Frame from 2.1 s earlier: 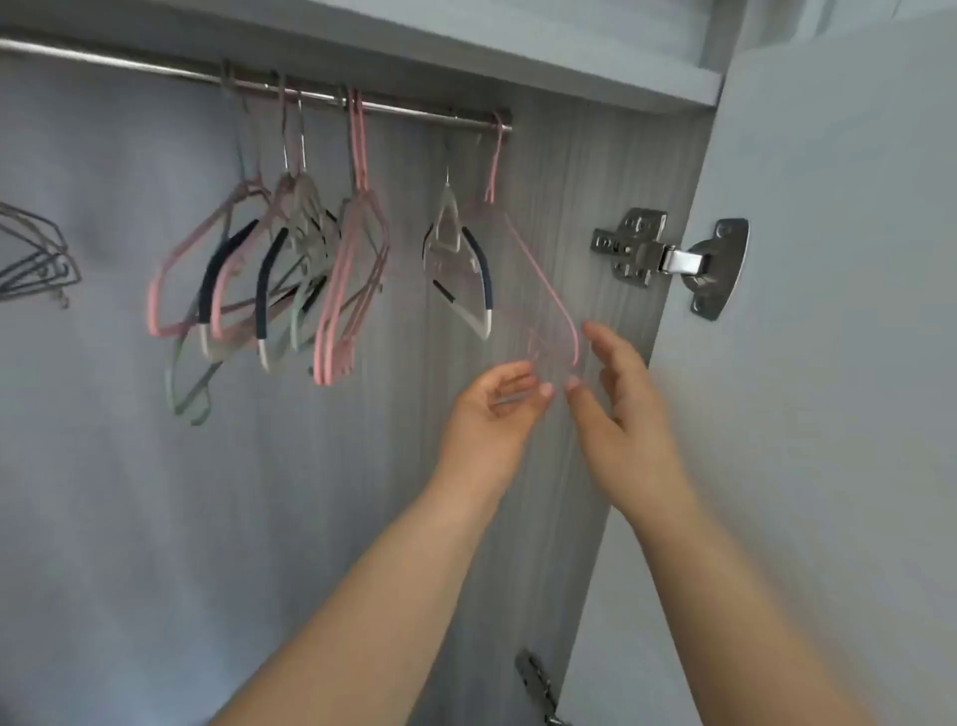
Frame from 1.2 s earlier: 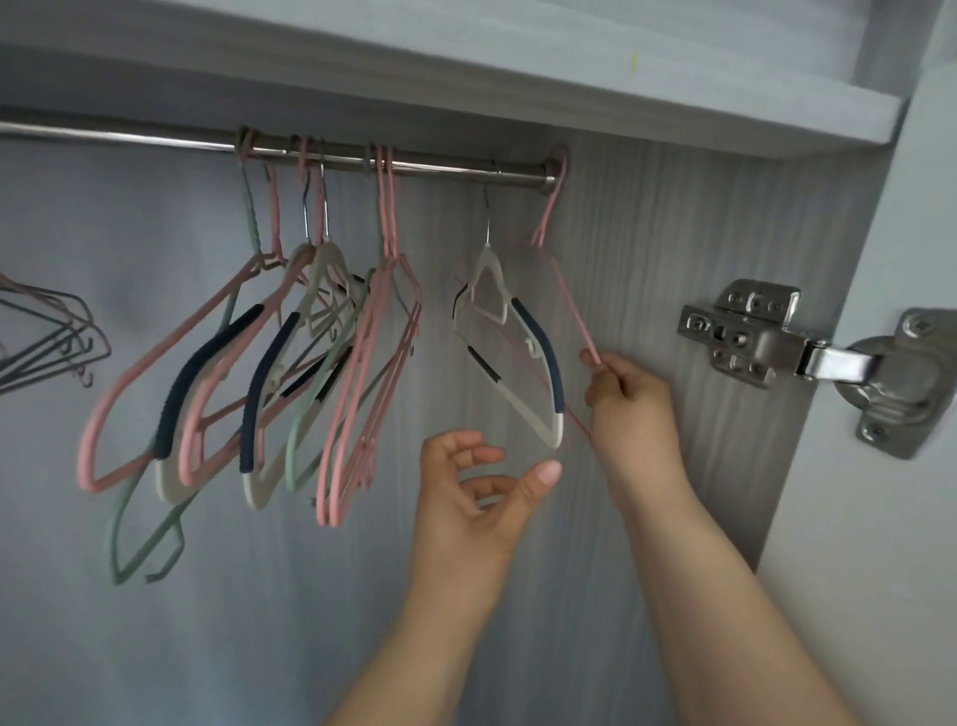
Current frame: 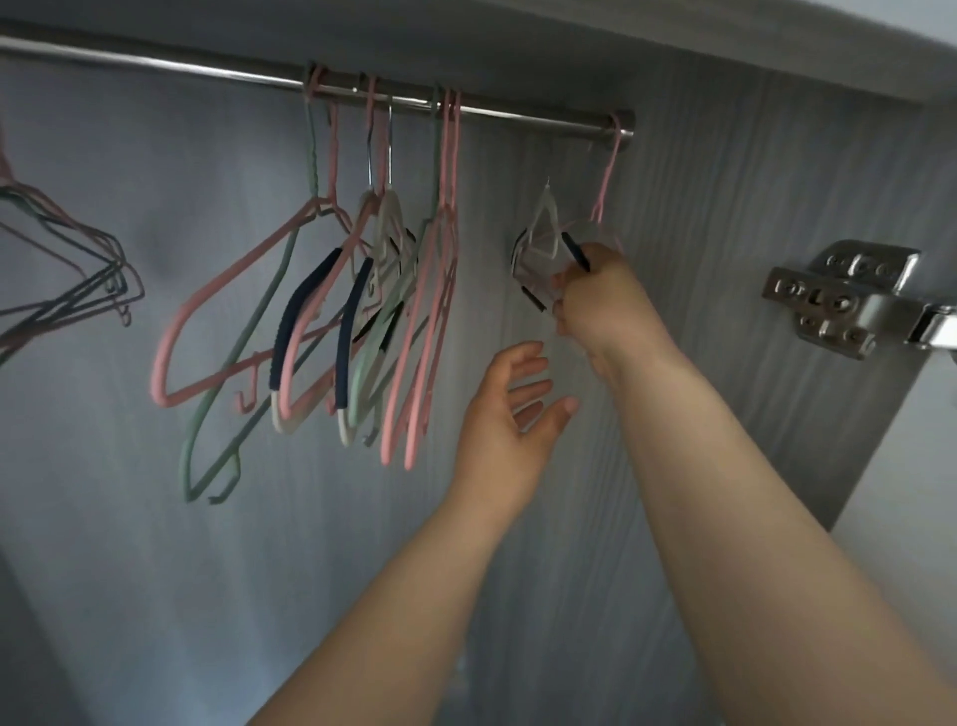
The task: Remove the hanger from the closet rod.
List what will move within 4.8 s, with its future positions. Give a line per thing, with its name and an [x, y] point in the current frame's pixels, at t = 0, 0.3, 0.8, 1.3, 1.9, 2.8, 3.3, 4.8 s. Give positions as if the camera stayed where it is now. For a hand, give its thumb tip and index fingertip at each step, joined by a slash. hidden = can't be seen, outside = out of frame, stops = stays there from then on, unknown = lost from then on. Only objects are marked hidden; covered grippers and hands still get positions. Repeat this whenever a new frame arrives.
white and navy hanger: [546, 262] [526, 371] [422, 569] [351, 578] [490, 640] [564, 333] [543, 282] [533, 256]
pink wire hanger: [434, 329] [434, 329] [434, 329] [434, 329] [434, 329] [434, 329] [434, 329] [527, 299]
left hand: [575, 398]/[552, 347] [513, 476]/[488, 425] [323, 521]/[301, 474] [251, 594]/[253, 619] [519, 705]/[501, 621] [609, 485]/[637, 432] [572, 400]/[586, 367] [550, 413]/[541, 342]
right hand: [570, 263]/[553, 253] [555, 388]/[537, 367] [570, 544]/[557, 567] [462, 590]/[469, 555] [501, 576]/[479, 584] [564, 317]/[525, 302] [561, 279]/[529, 268] [531, 280]/[522, 311]

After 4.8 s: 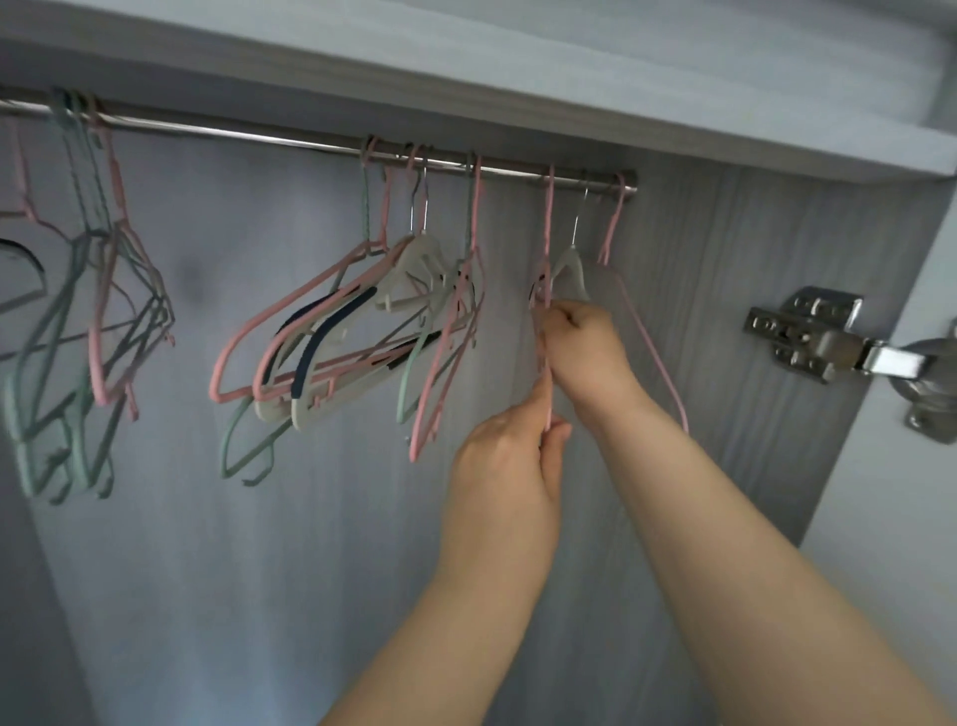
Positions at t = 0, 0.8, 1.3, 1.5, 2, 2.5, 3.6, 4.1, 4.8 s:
pink wire hanger: [449, 352] [449, 352] [449, 352] [449, 352] [472, 341] [467, 350] [511, 338] [518, 378] [518, 378]
green wire hanger: [429, 337] [429, 337] [429, 337] [429, 337] [429, 337] [429, 337] [429, 337] [452, 343] [475, 323]
left hand: [564, 422]/[557, 364] [570, 439]/[569, 371] [566, 453]/[569, 395] [564, 451]/[568, 396] [497, 450]/[483, 395] [482, 437]/[463, 430] [545, 444]/[544, 437] [480, 440]/[452, 418] [487, 408]/[491, 381]
right hand: [548, 313]/[540, 339] [558, 326]/[546, 336] [554, 332]/[524, 333] [557, 330]/[530, 332] [478, 296]/[479, 307] [476, 331]/[460, 334] [525, 332]/[502, 320] [449, 311]/[470, 293] [479, 290]/[461, 295]

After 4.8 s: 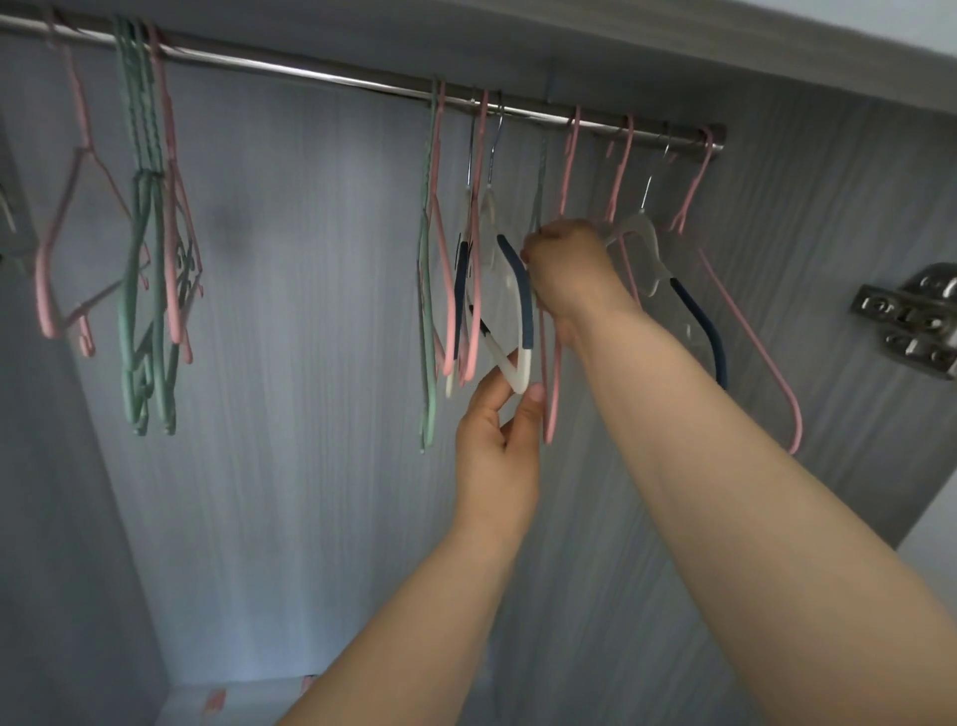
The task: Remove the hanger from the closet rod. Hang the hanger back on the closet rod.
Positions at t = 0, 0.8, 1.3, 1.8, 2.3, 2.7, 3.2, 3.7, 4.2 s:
green wire hanger: [538, 284] [565, 426] [510, 600] [394, 657] [432, 676] outside [636, 532] [587, 413] [581, 303]
left hand: [541, 379]/[550, 349] [563, 515]/[583, 477] [410, 597]/[377, 536] [261, 676]/[274, 704] outside outside outside/[797, 711] [631, 532]/[630, 534] [625, 414]/[623, 409]
right hand: [538, 253]/[519, 256] [540, 384]/[538, 392] [584, 583]/[599, 608] [526, 586]/[558, 604] [431, 668]/[469, 598] [603, 568]/[587, 570] [620, 382]/[603, 400] [552, 288]/[537, 309] [550, 225]/[533, 214]

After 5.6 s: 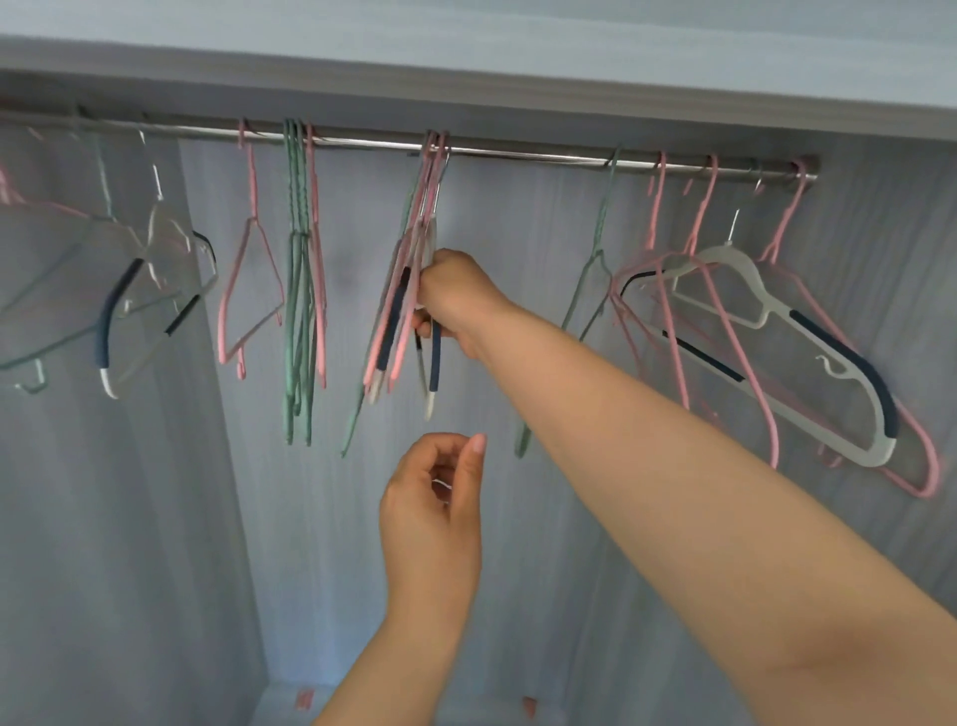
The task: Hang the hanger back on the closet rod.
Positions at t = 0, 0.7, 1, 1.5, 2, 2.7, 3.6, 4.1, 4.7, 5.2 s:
white and navy hanger: [432, 322] [537, 321] [546, 342] [518, 324] stops
pink wire hanger: [408, 307] [408, 307] [408, 307] [408, 307] [357, 290] [431, 258] [400, 517] [427, 559] [309, 479] [316, 389]
left hand: [478, 434]/[483, 457] [539, 413]/[537, 383] [543, 415]/[552, 413] [371, 326]/[341, 258] [255, 323]/[274, 319] [348, 222]/[370, 215] [229, 523]/[243, 496] [328, 642]/[374, 595] [238, 614]/[283, 590] [242, 518]/[309, 509]
right hand: [428, 281]/[404, 281] [535, 295]/[517, 303] [532, 303]/[522, 318] [454, 272]/[446, 245] [376, 326]/[376, 311] [440, 309]/[461, 295] [420, 474]/[413, 489] [420, 470]/[405, 465] [398, 385]/[387, 370] [377, 356]/[417, 310]

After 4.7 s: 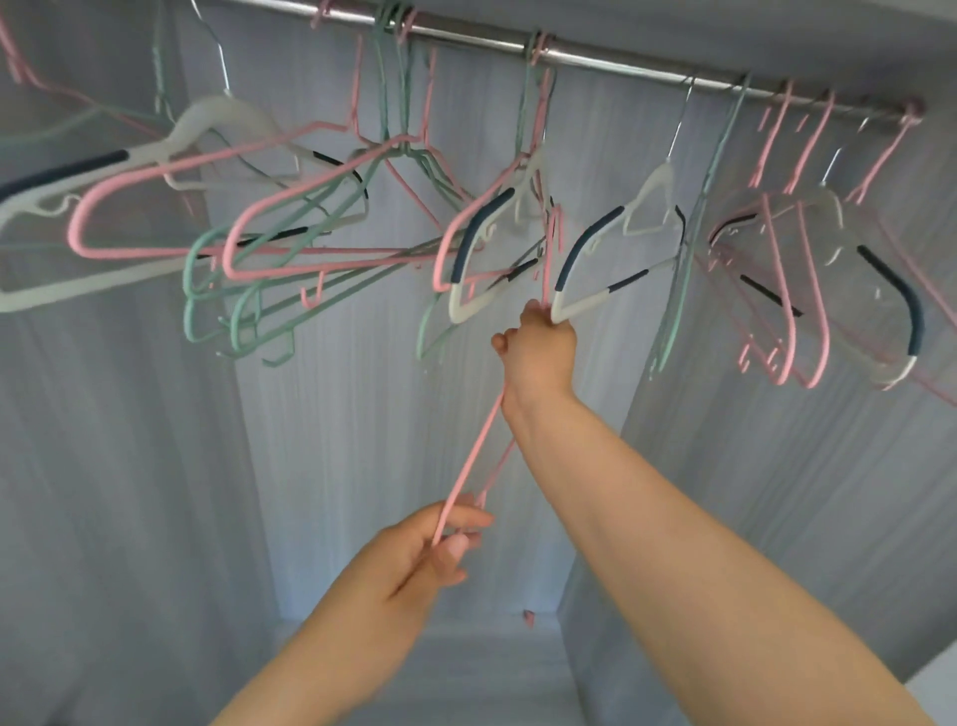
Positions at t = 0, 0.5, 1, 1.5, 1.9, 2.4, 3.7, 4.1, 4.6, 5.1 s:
pink wire hanger: [501, 412] [537, 322] [574, 267] [589, 232] [607, 265] stops
white and navy hanger: [501, 240] [501, 240] [501, 240] [501, 240] [501, 240] [501, 240] [519, 275] [488, 385] [443, 534] [445, 615]
left hand: [468, 543]/[501, 519] [481, 450]/[506, 441] [567, 355]/[580, 293] [580, 371]/[585, 314] [593, 365]/[592, 316] [608, 326]/[606, 278] [526, 284]/[527, 256] [477, 412]/[495, 379] [188, 646]/[241, 641] [135, 698]/[185, 673]
right hand: [528, 320]/[523, 304] [543, 286]/[578, 238] [584, 243]/[579, 204] [603, 220]/[612, 166] [610, 215]/[598, 181] [611, 194]/[623, 133] [525, 247]/[512, 253] [484, 346]/[498, 368] [562, 520]/[555, 469] [574, 571]/[577, 586]

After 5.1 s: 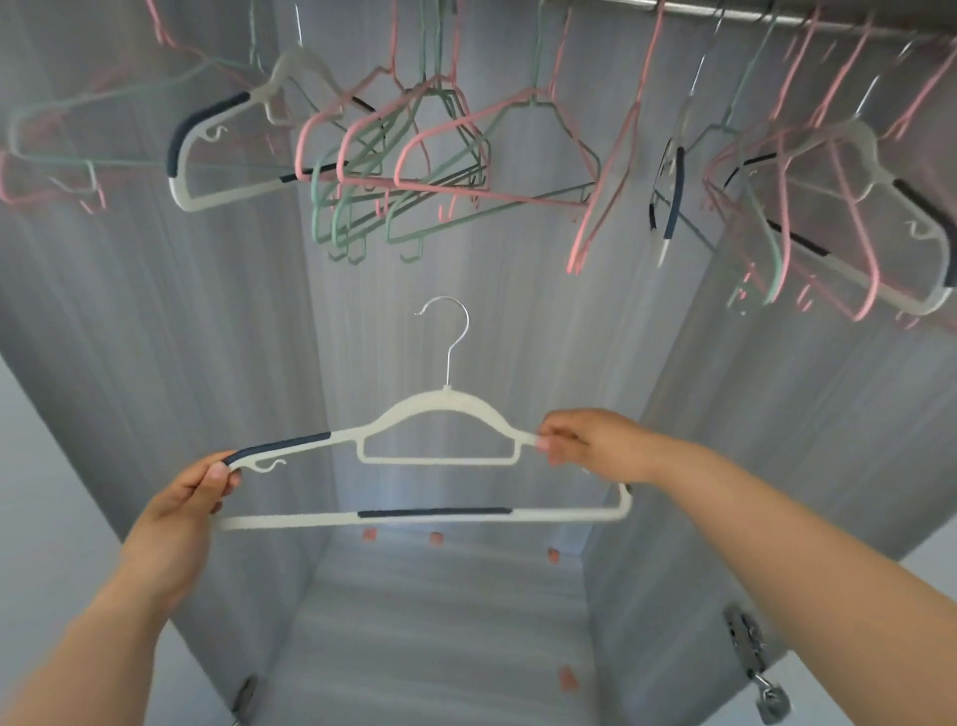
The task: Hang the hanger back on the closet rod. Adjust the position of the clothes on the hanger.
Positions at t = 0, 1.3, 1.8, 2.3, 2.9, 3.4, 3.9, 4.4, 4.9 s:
white and navy hanger: [434, 464] [476, 307] [547, 167] [563, 182] [551, 166] stops
pink wire hanger: [501, 154] [501, 154] [501, 154] [501, 154] [535, 71] [513, 161] [404, 304] [412, 463] [482, 481]
left hand: [220, 464]/[250, 458] [457, 474]/[442, 428] [502, 260]/[522, 219] [535, 167]/[523, 133] [503, 90]/[522, 109] [467, 123]/[494, 132] [322, 261]/[341, 252] [184, 469]/[203, 461] [447, 545]/[430, 534]
right hand: [537, 443]/[540, 458] [462, 319]/[457, 310] [549, 140]/[543, 128] [553, 157]/[558, 161] [562, 157]/[546, 111] [559, 208]/[545, 163] [479, 336]/[472, 304] [466, 405]/[462, 430] [473, 436]/[455, 445]

